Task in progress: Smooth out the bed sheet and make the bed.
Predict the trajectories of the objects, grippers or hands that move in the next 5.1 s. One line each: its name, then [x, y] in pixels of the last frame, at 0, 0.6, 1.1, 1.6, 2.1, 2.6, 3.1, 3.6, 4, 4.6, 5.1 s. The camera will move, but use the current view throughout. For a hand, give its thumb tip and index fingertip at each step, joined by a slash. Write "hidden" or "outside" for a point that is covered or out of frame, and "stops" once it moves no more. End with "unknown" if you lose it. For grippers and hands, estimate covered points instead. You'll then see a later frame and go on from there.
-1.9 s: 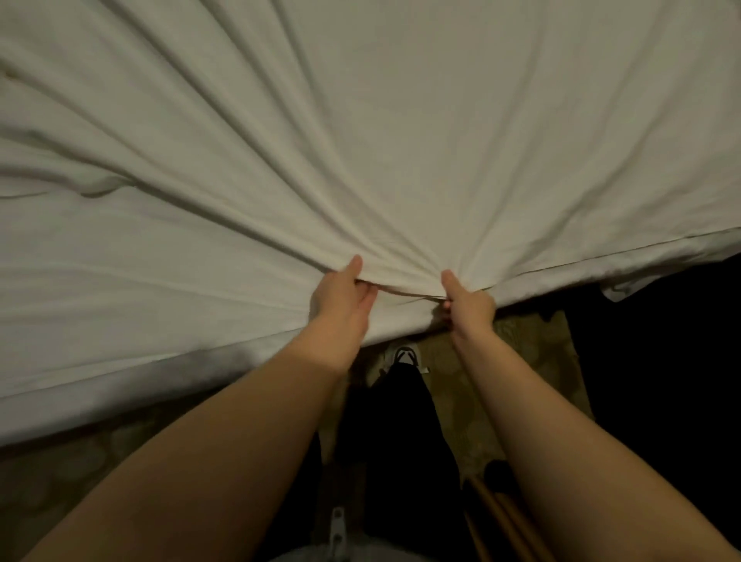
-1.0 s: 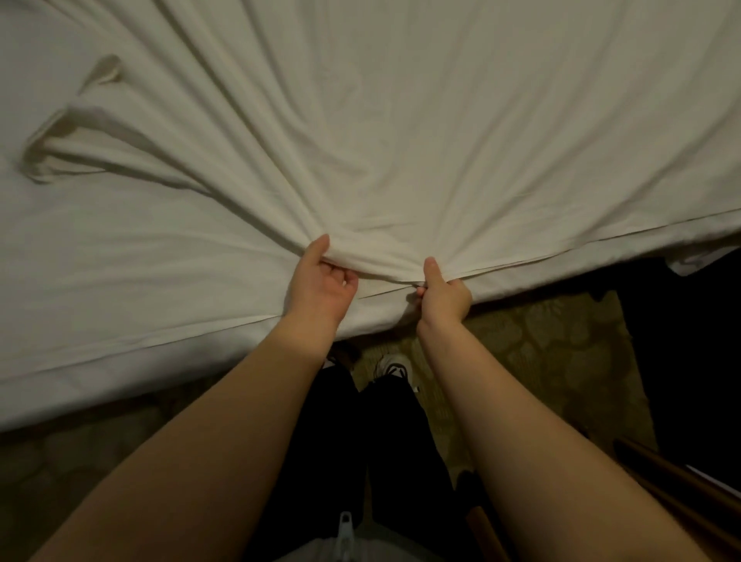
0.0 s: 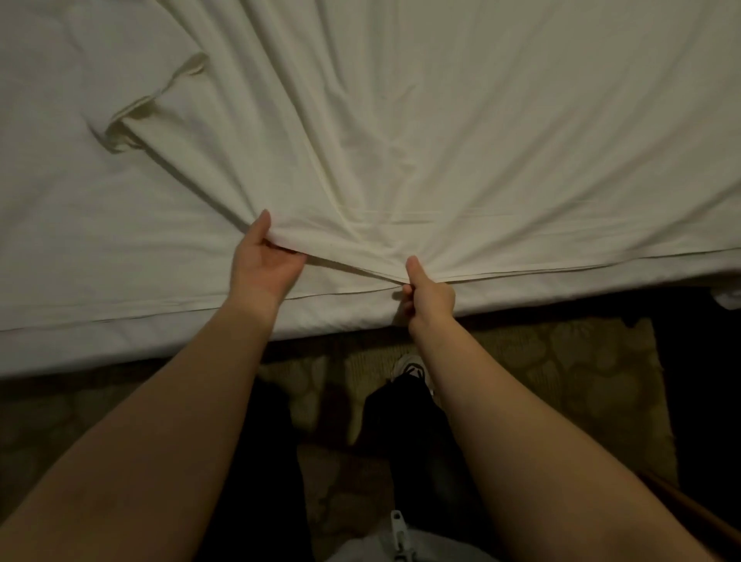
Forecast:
white bed sheet: [428, 145] [325, 162] [313, 151] [299, 152] [222, 178] [157, 176] [135, 160] [80, 198] [6, 220] outside outside
left hand: [281, 209]/[293, 202] [258, 279]/[266, 278] [174, 269]/[184, 269] [178, 289]/[188, 281] [112, 261]/[116, 238] [78, 205]/[104, 205] outside outside outside outside outside
right hand: [406, 259]/[409, 279] [286, 265]/[279, 279] [291, 267]/[282, 285] [221, 284]/[232, 294] [214, 281]/[225, 286] [139, 277]/[121, 292] [127, 278]/[137, 293] [51, 300]/[46, 312] [37, 312]/[14, 331] [15, 309]/[5, 329] outside

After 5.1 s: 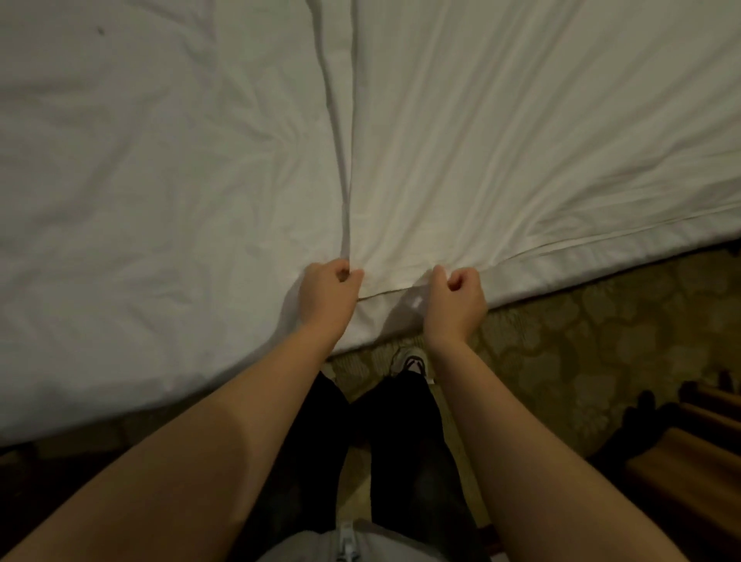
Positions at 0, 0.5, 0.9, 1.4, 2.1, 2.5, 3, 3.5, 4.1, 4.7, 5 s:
white bed sheet: [527, 127] [510, 63] [497, 34] outside outside outside outside outside outside outside outside
left hand: [358, 267]/[353, 287] [359, 110]/[358, 127] [342, 60]/[339, 62] outside outside outside outside outside outside outside outside
right hand: [443, 269]/[446, 287] [415, 131]/[413, 126] [419, 58]/[417, 52] outside outside outside outside outside outside outside outside

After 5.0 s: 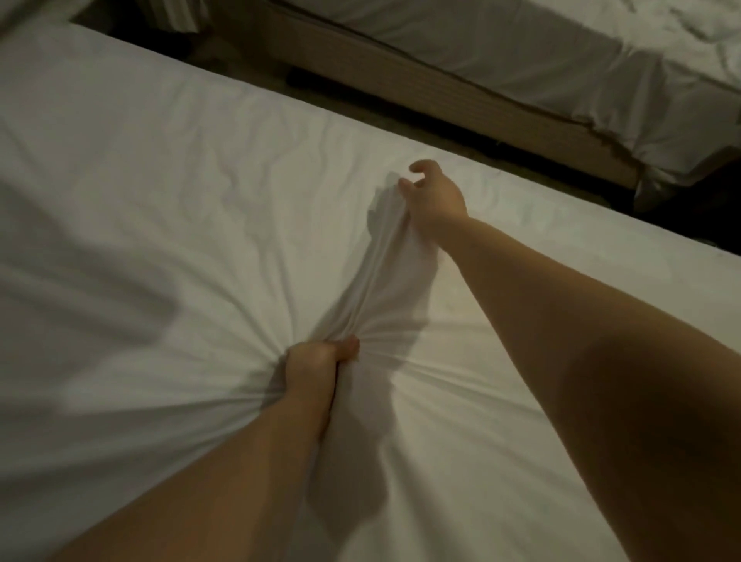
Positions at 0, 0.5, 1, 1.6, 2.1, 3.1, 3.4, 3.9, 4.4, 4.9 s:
white bed sheet: [498, 406] [495, 389] [513, 377] outside outside hidden hidden hidden hidden hidden
left hand: [360, 339]/[353, 345] [363, 338]/[362, 347] [357, 336]/[350, 344] [343, 421]/[352, 460] outside unknown
right hand: [409, 176]/[409, 168] [417, 158]/[415, 166] [405, 264]/[424, 224] outside/[343, 548] unknown

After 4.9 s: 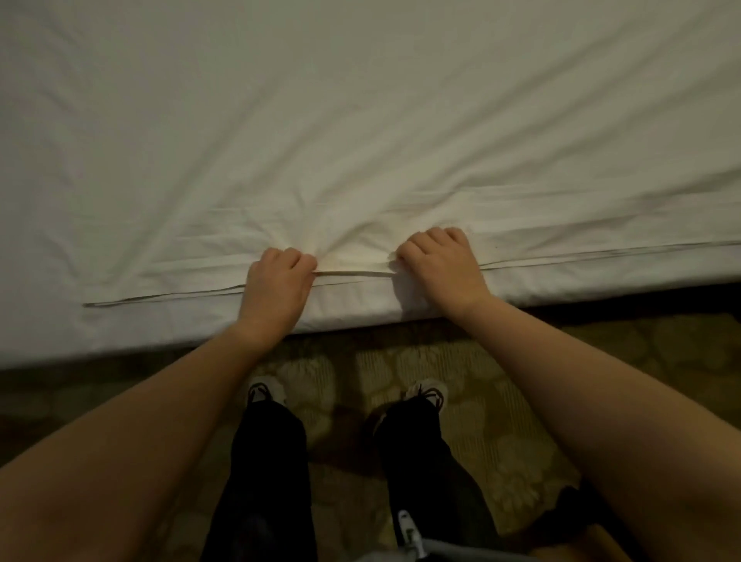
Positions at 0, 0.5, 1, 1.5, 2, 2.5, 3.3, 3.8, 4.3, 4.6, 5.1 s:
white bed sheet: [405, 133] [482, 114] [590, 99] outside outside outside outside outside outside outside outside
left hand: [312, 274]/[304, 279] [447, 285]/[440, 263] [547, 268]/[533, 252] [732, 203]/[713, 195] outside outside outside outside outside outside [79, 169]/[75, 164]
right hand: [413, 264]/[411, 261] [519, 264]/[516, 237] [593, 269]/[590, 243] outside outside outside outside outside outside outside [89, 186]/[102, 181]

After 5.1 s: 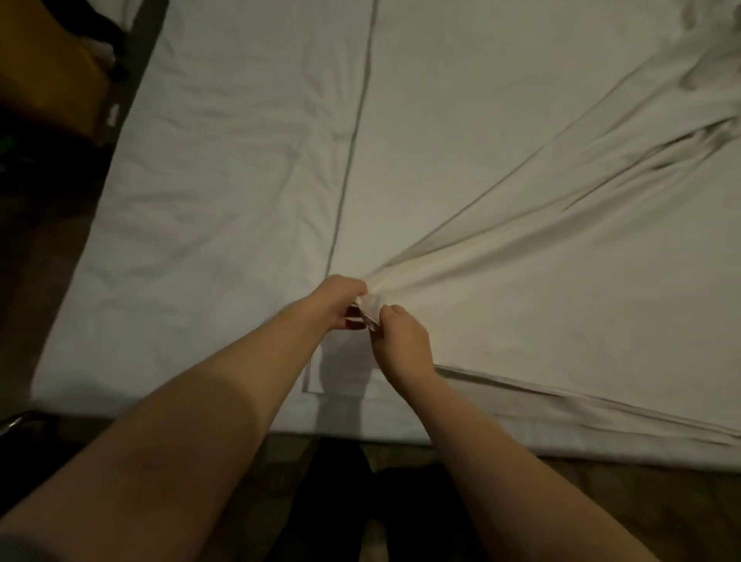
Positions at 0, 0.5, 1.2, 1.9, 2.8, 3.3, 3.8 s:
white bed sheet: [533, 220] [464, 274] [483, 273] [550, 222] [535, 211] [484, 198] [462, 198]
left hand: [365, 301]/[371, 301] [328, 347]/[334, 347] [321, 371]/[321, 368] [389, 290]/[385, 273] [438, 256]/[436, 256] [359, 216]/[352, 227] [351, 214]/[343, 233]
right hand: [379, 320]/[376, 311] [336, 373]/[330, 358] [372, 382]/[364, 365] [457, 280]/[446, 261] [489, 233]/[492, 227] [391, 147]/[387, 147] [360, 152]/[367, 151]

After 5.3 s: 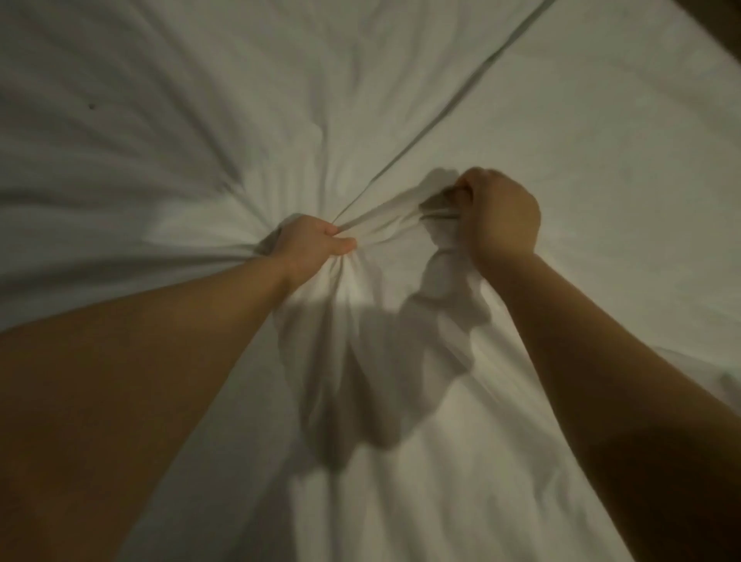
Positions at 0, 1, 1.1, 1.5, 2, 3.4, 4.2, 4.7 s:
white bed sheet: [486, 359] [478, 315] [478, 296] [487, 264] [511, 273] [553, 240] [572, 258] [602, 201]
left hand: [356, 238]/[351, 242] [370, 208]/[341, 243] [412, 165]/[385, 197] [439, 160]/[431, 168] [435, 159]/[427, 165] [435, 142]/[419, 168] [446, 122]/[435, 147] [470, 72]/[453, 101]
right hand: [458, 184]/[458, 184] [432, 138]/[440, 139] [431, 139]/[436, 137] [438, 153]/[440, 150] [522, 146]/[521, 159] [530, 46]/[539, 36] [583, 144]/[582, 155] outside/[653, 12]

